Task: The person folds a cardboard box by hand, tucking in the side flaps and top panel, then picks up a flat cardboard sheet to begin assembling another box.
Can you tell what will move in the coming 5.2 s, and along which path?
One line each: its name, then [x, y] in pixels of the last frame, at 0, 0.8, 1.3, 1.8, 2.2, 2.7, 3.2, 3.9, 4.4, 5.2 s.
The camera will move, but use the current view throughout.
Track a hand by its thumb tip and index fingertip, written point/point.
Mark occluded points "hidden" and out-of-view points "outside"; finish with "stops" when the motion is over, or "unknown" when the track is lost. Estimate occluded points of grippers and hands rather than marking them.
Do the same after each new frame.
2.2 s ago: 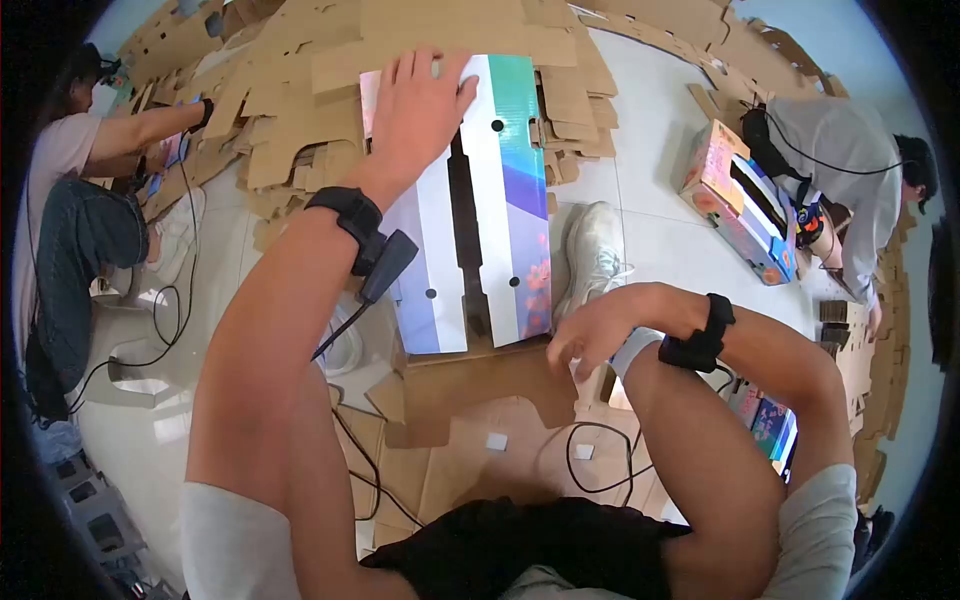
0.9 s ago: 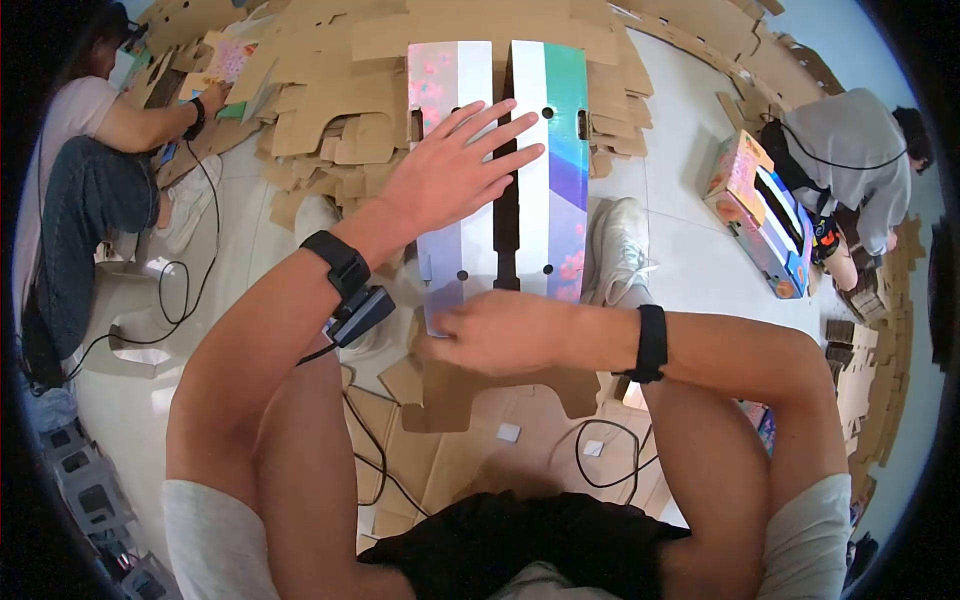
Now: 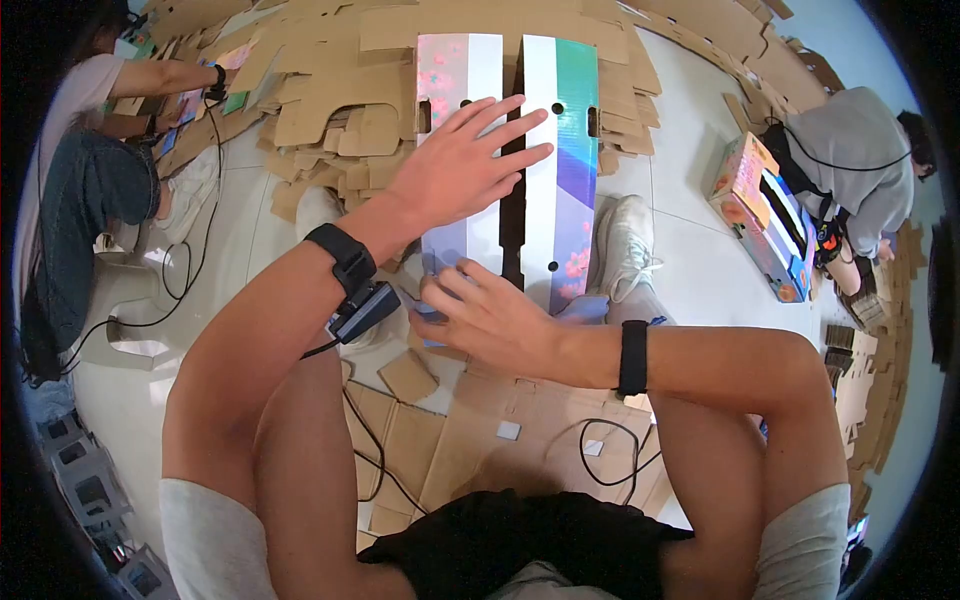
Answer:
colorful printed peach box: [509, 183] [503, 184] [503, 178] [503, 178] [499, 183] [507, 180] [509, 180] [504, 193] [501, 223] [508, 220]
right hand: [456, 333]/[418, 309] [443, 293]/[437, 274] [442, 291]/[424, 274] [435, 286]/[431, 273] [426, 277]/[423, 263] [436, 260]/[452, 231] [489, 248]/[508, 229] [554, 65]/[566, 41] [619, 63]/[601, 78] [579, 65]/[569, 59]

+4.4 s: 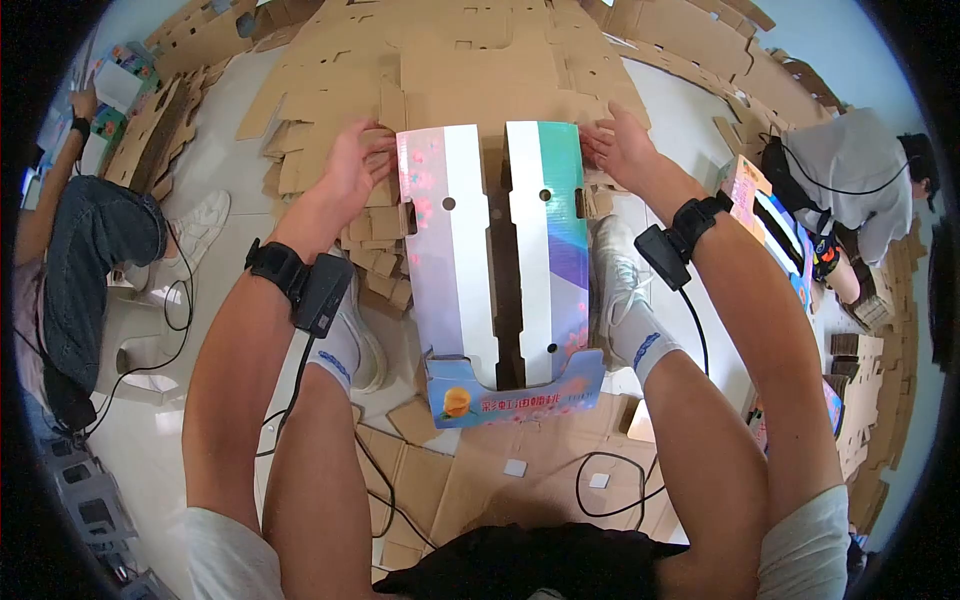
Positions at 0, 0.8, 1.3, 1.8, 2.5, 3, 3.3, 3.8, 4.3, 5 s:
colorful printed peach box: [499, 270] [505, 269] [508, 293] [520, 399] [522, 411] [525, 376] [496, 260] [494, 269] [497, 266] [502, 269]
left hand: [367, 116]/[386, 124] [416, 129]/[415, 106] [397, 107]/[435, 118] [467, 281]/[468, 288] [466, 350]/[451, 320] [458, 285]/[454, 252] [427, 117]/[417, 113] [519, 202]/[532, 149] [510, 195]/[529, 145] [501, 199]/[525, 150]
right hand: [608, 102]/[591, 119] [568, 110]/[558, 105] [599, 99]/[562, 118] [566, 251]/[554, 265] [565, 337]/[556, 295] [576, 275]/[567, 244] [551, 122]/[569, 121] [575, 134]/[559, 151] [563, 199]/[555, 192] [575, 196]/[562, 209]

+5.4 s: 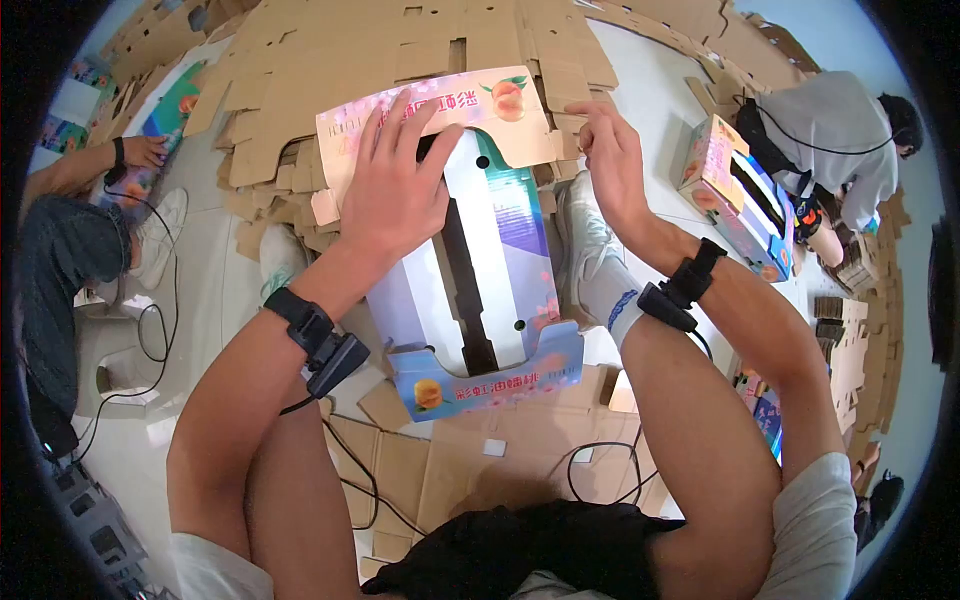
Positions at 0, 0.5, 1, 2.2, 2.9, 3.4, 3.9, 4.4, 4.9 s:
left hand: [429, 174]/[455, 130] [442, 199]/[432, 181] [452, 200]/[438, 174] [456, 216]/[452, 192] [444, 223]/[465, 196] [336, 180]/[334, 184] [335, 203]/[343, 189] [347, 219]/[349, 198] [356, 206]/[353, 193]
right hand: [590, 119]/[570, 120] [536, 131]/[537, 152] [537, 132]/[544, 152] [506, 193]/[537, 128] [480, 217]/[527, 128] stops

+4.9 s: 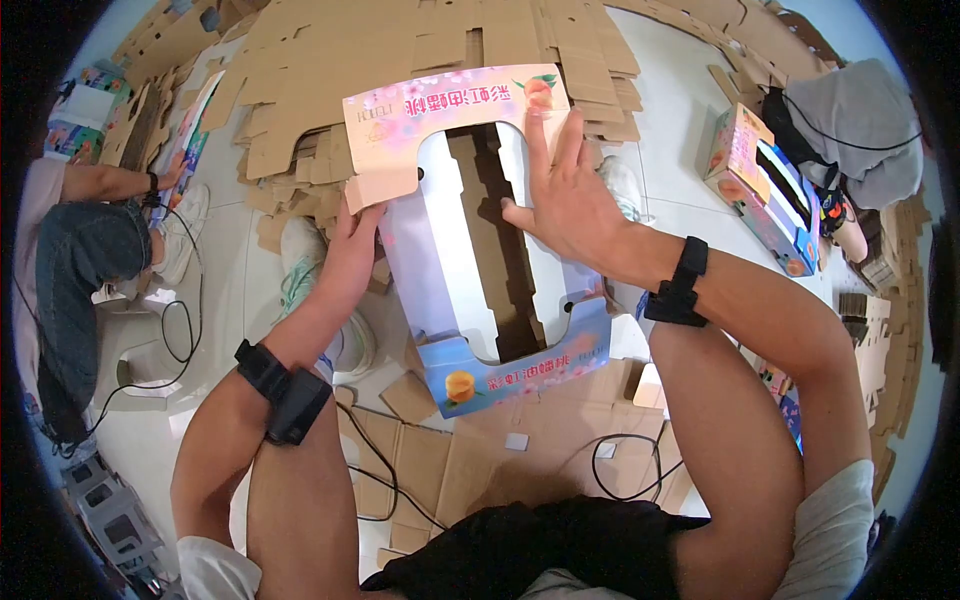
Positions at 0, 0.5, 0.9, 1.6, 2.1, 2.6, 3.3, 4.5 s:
left hand: [379, 195]/[375, 183] [373, 197]/[364, 184] [385, 202]/[374, 187] [369, 183]/[354, 181] [481, 278]/[465, 244] [474, 304]/[467, 261] [434, 338]/[474, 279] [418, 207]/[436, 188]
right hand: [506, 209]/[547, 112] [506, 207]/[542, 115] [506, 207]/[547, 111] [506, 208]/[537, 113] [506, 203]/[539, 109] [503, 198]/[533, 106] [559, 283]/[537, 166] [546, 262]/[531, 178]

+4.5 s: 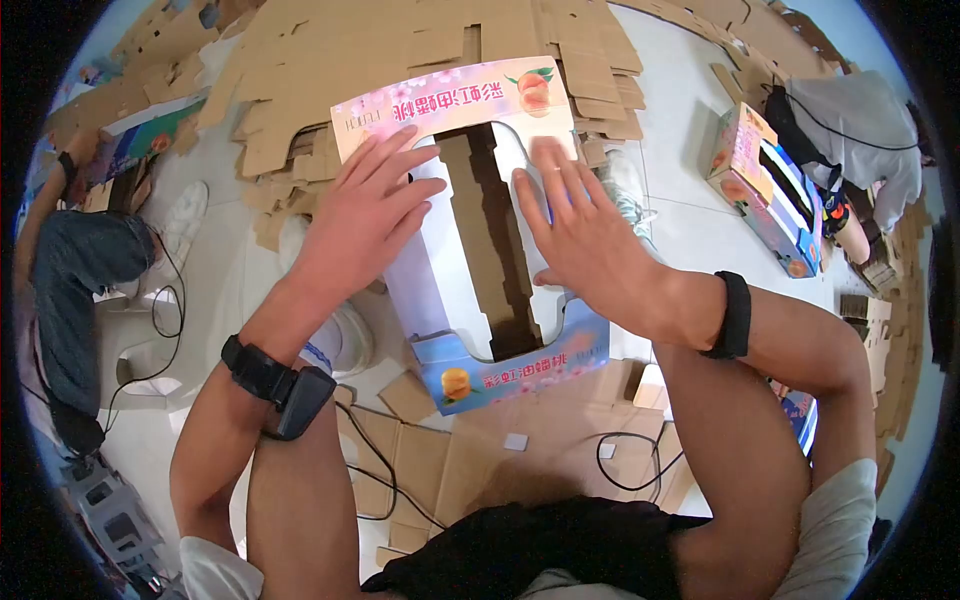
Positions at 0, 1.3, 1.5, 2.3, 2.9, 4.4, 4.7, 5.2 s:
colorful printed peach box: [480, 232] [482, 262] [489, 280] [600, 84] [749, 282] [768, 288] stops
flat brown die-cut cardboard sheet: [387, 39] [387, 39] [387, 39] [387, 39] [387, 39] [483, 220] [490, 236] [518, 274]
left hand: [414, 207]/[433, 188] [477, 249]/[437, 252] [477, 244]/[434, 254] [530, 156]/[527, 130] [397, 187]/[382, 150] [693, 574]/[727, 554] outside outside/[747, 596]
right hand: [545, 263]/[530, 178] [509, 339]/[522, 311] [510, 381]/[520, 337] [659, 224]/[657, 135] [762, 360]/[770, 308] [696, 205]/[694, 195] [711, 230]/[709, 216] [728, 218]/[719, 200]

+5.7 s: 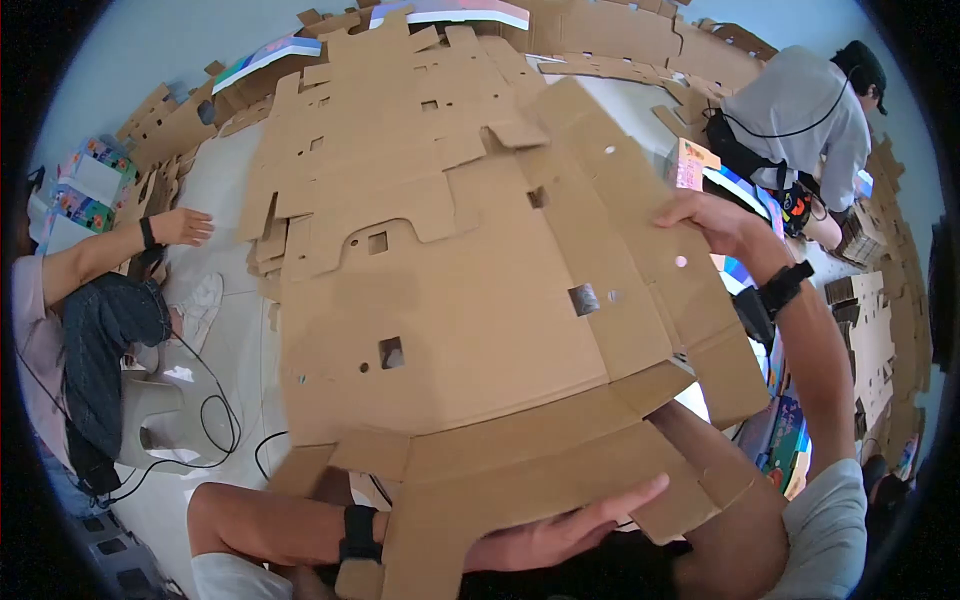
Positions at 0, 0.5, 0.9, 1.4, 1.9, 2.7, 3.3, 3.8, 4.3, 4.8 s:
flat brown die-cut cardboard sheet: [495, 330] [678, 241] [736, 240] [730, 211] [488, 211] [434, 243] [438, 242] [440, 250] [430, 242] [434, 250]
left hand: [617, 524]/[674, 485] [591, 510]/[630, 460] [499, 326]/[475, 292] [509, 249]/[488, 240] [299, 254]/[301, 252] [360, 332]/[352, 321] [381, 352]/[369, 324] [383, 391]/[365, 364] [347, 370]/[347, 353] [330, 362]/[339, 350]
right hand: [659, 217]/[640, 211] [844, 212]/[825, 191] [927, 241]/[919, 218] [903, 214]/[884, 197] [674, 160]/[658, 156] [575, 307]/[567, 271] [550, 331]/[540, 309] [566, 321]/[561, 291] [553, 320]/[551, 292] [543, 332]/[539, 312]

